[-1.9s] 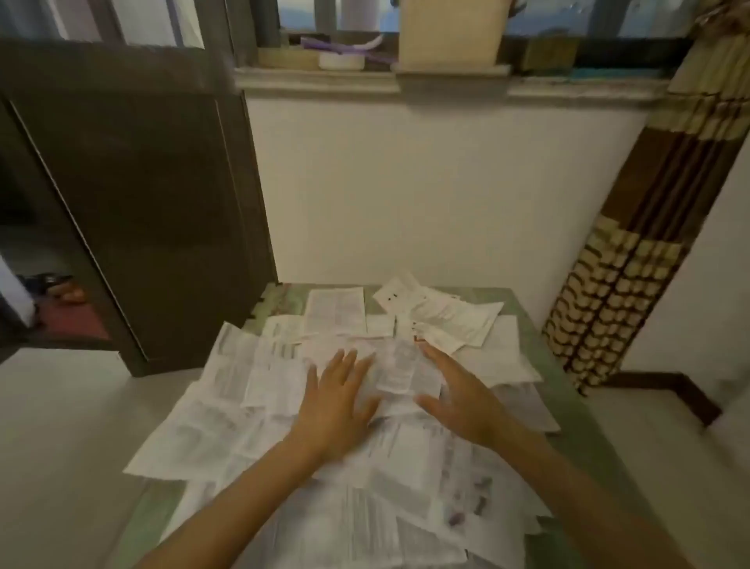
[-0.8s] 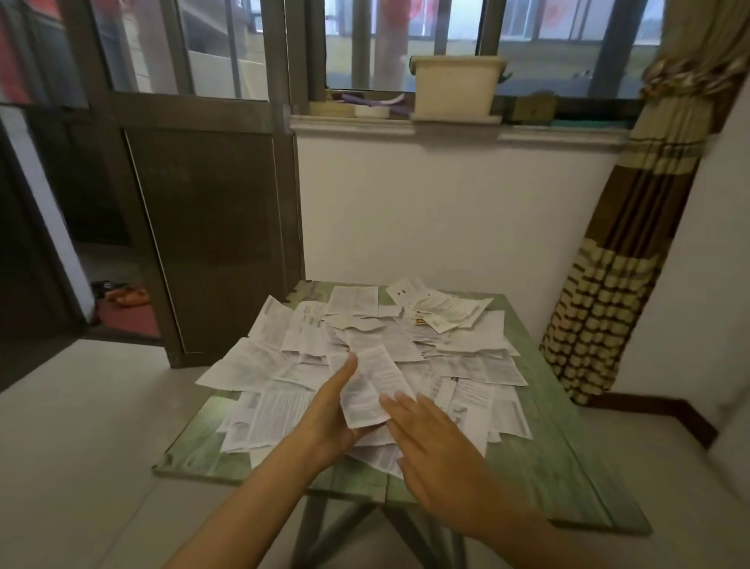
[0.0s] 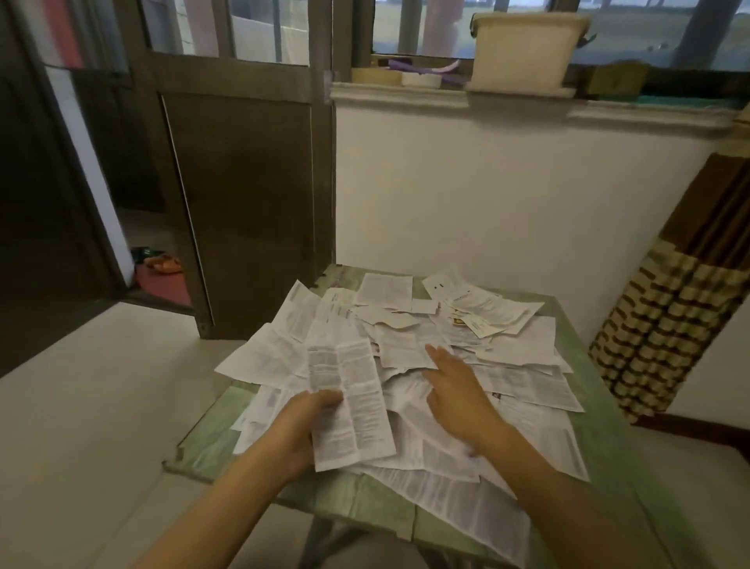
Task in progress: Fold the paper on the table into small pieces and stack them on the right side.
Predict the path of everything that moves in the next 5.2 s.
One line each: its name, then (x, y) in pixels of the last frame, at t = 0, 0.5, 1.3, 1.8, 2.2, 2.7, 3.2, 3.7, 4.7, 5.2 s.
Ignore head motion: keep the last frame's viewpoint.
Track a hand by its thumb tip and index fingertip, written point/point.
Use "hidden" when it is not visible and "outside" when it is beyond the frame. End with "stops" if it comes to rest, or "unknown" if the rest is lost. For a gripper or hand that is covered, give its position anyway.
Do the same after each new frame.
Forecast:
narrow two-column printed leaflet: (349, 404) (362, 409) (372, 396) (348, 371) (348, 371) (348, 371) (348, 371) (348, 371) (348, 371) (380, 391)
small white printed leaflet: (410, 347) (416, 358) (459, 344) (449, 355) (415, 384) (408, 388) (423, 410) (419, 409) (606, 437) (599, 435)
left hand: (345, 399)/(355, 395) (355, 405)/(366, 395) (370, 392)/(378, 378) (437, 343)/(416, 333) (418, 373)/(424, 353) (404, 374)/(408, 361) (374, 389)/(397, 378) (416, 391)/(419, 384) (463, 395)/(465, 410) (390, 379)/(394, 367)
right hand: (430, 382)/(418, 356) (442, 387)/(430, 383) (477, 337)/(474, 333) (462, 343)/(446, 325) (422, 368)/(418, 354) (428, 367)/(431, 367) (447, 391)/(443, 396) (419, 394)/(419, 371) (612, 427)/(616, 450) (616, 428)/(628, 425)

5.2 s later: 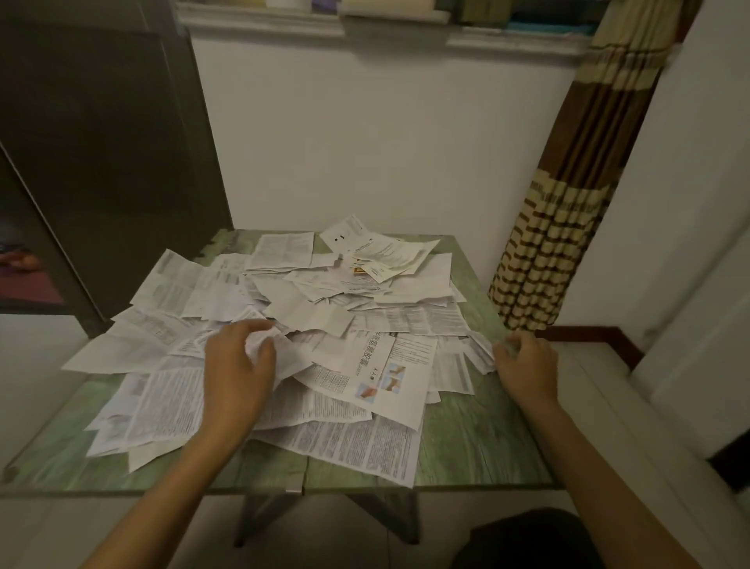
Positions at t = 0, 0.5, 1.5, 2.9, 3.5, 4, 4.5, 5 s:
narrow two-column printed leaflet: (272, 352) (263, 352) (344, 361) (358, 411) (374, 422) (376, 392) (378, 396) (378, 415)
left hand: (268, 337)/(272, 323) (314, 374)/(257, 331) (334, 335)/(350, 331) (349, 359)/(354, 365) (380, 361)/(385, 366) (351, 363)/(371, 366) (380, 369)/(387, 372) (382, 388)/(382, 398)
right hand: (497, 342)/(509, 338) (487, 329)/(496, 318) (350, 363)/(349, 336) (351, 367)/(352, 365) (374, 382)/(371, 368) (401, 377)/(396, 377) (396, 363)/(390, 354) (397, 383)/(391, 379)

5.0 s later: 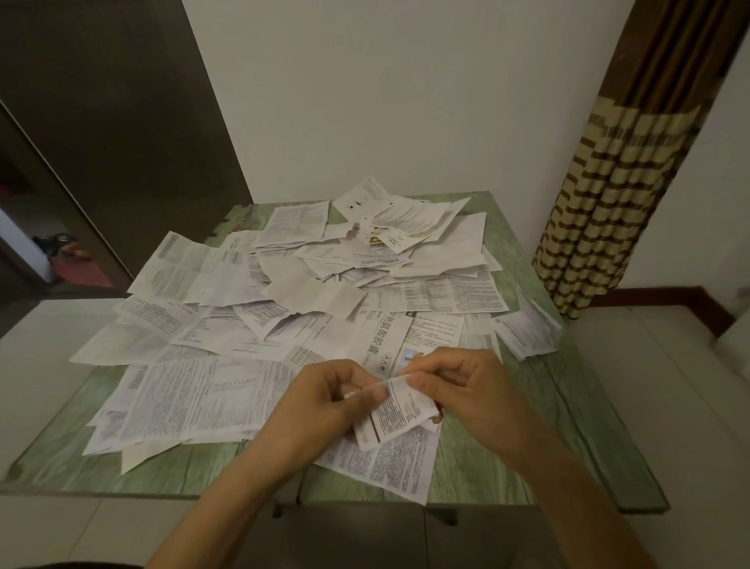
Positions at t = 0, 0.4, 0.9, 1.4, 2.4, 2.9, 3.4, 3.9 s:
narrow two-column printed leaflet: (391, 411) (407, 375) (406, 340) (372, 342) (395, 389) (392, 375) (406, 380) (418, 380)
small white printed leaflet: (527, 330) (523, 330) (446, 342) (385, 354) (399, 394) (396, 380) (408, 386) (421, 385)
left hand: (387, 387)/(386, 398) (398, 353)/(428, 366) (408, 330)/(444, 323) (356, 334)/(369, 313) (385, 355)/(395, 359) (383, 369)/(384, 357) (380, 337)/(383, 388) (384, 325)/(382, 377)
right hand: (406, 380)/(397, 376) (519, 328)/(521, 318) (455, 330)/(461, 301) (406, 347)/(387, 339) (390, 353)/(383, 365) (394, 355)/(394, 354) (387, 343)/(401, 369) (421, 344)/(425, 367)

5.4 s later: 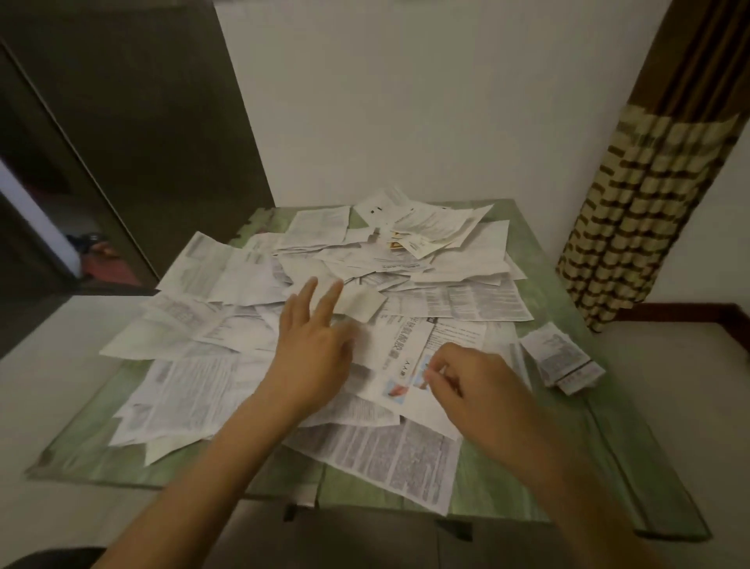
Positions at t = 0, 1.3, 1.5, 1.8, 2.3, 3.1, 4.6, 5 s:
small cream-coloured leaflet: (336, 293) (337, 413) (324, 436) (304, 478) (293, 495) (555, 345) (522, 355) (546, 353)
left hand: (352, 338)/(361, 327) (355, 438)/(309, 356) (318, 457)/(328, 447) (285, 473)/(303, 491) (271, 477)/(265, 532) (326, 469)/(342, 468) (346, 452)/(363, 453) (272, 448)/(285, 452)
right hand: (424, 359)/(427, 369) (360, 428)/(366, 420) (334, 444)/(341, 452) (309, 466)/(307, 479) (309, 471)/(306, 494) (595, 352)/(600, 355) (495, 345)/(495, 322) (330, 411)/(352, 351)

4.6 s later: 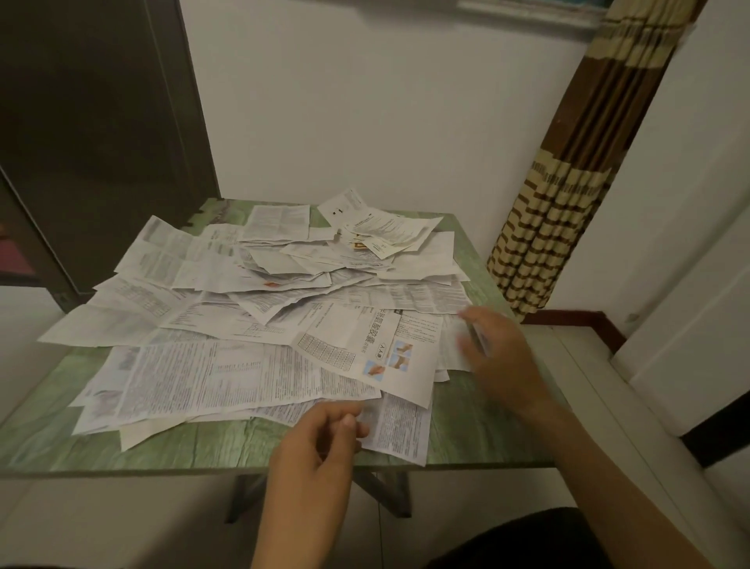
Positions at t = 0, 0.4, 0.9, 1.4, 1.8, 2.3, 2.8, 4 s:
small cream-coloured leaflet: (478, 337) (501, 333) stops
white leaflet with large Chinese title: (349, 336) (348, 334) (315, 406) (280, 461) (294, 438) (294, 476) (271, 474) (304, 439)
left hand: (348, 416)/(368, 412) (282, 416)/(300, 416) (279, 385)/(307, 379) (206, 412)/(247, 409) (263, 446)/(289, 451) (211, 431)/(250, 428) (241, 434)/(266, 437) (302, 445)/(274, 398)
right hand: (458, 329)/(456, 312) (320, 387)/(335, 336) (252, 546)/(248, 499) (296, 437)/(315, 430) (326, 409)/(313, 392) (333, 439)/(303, 447) (326, 408)/(296, 408) (326, 439)/(315, 393)

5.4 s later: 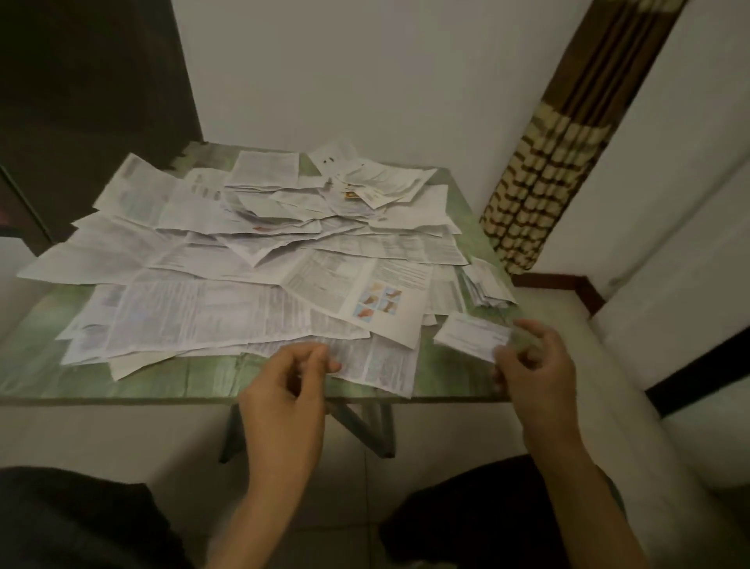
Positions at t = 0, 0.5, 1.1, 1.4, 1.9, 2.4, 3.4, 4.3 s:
white leaflet with large Chinese title: (472, 336) (507, 329) (524, 328) stops
large densely printed sheet: (223, 314) (223, 314) (223, 314) (223, 314) (223, 314) (197, 314) (264, 332) (309, 327)
left hand: (321, 347)/(337, 356) (371, 360)/(381, 363) (342, 348)/(345, 332) (298, 356)/(313, 346) (255, 370)/(227, 322) (187, 329)/(210, 317) (197, 263)/(155, 131) (218, 316)/(228, 319)
right hand: (498, 344)/(510, 318) (531, 330)/(527, 336) (365, 347)/(361, 328) (338, 351)/(341, 316) (297, 376)/(293, 337) (303, 363)/(275, 311) (242, 302)/(248, 285) (336, 312)/(320, 287)

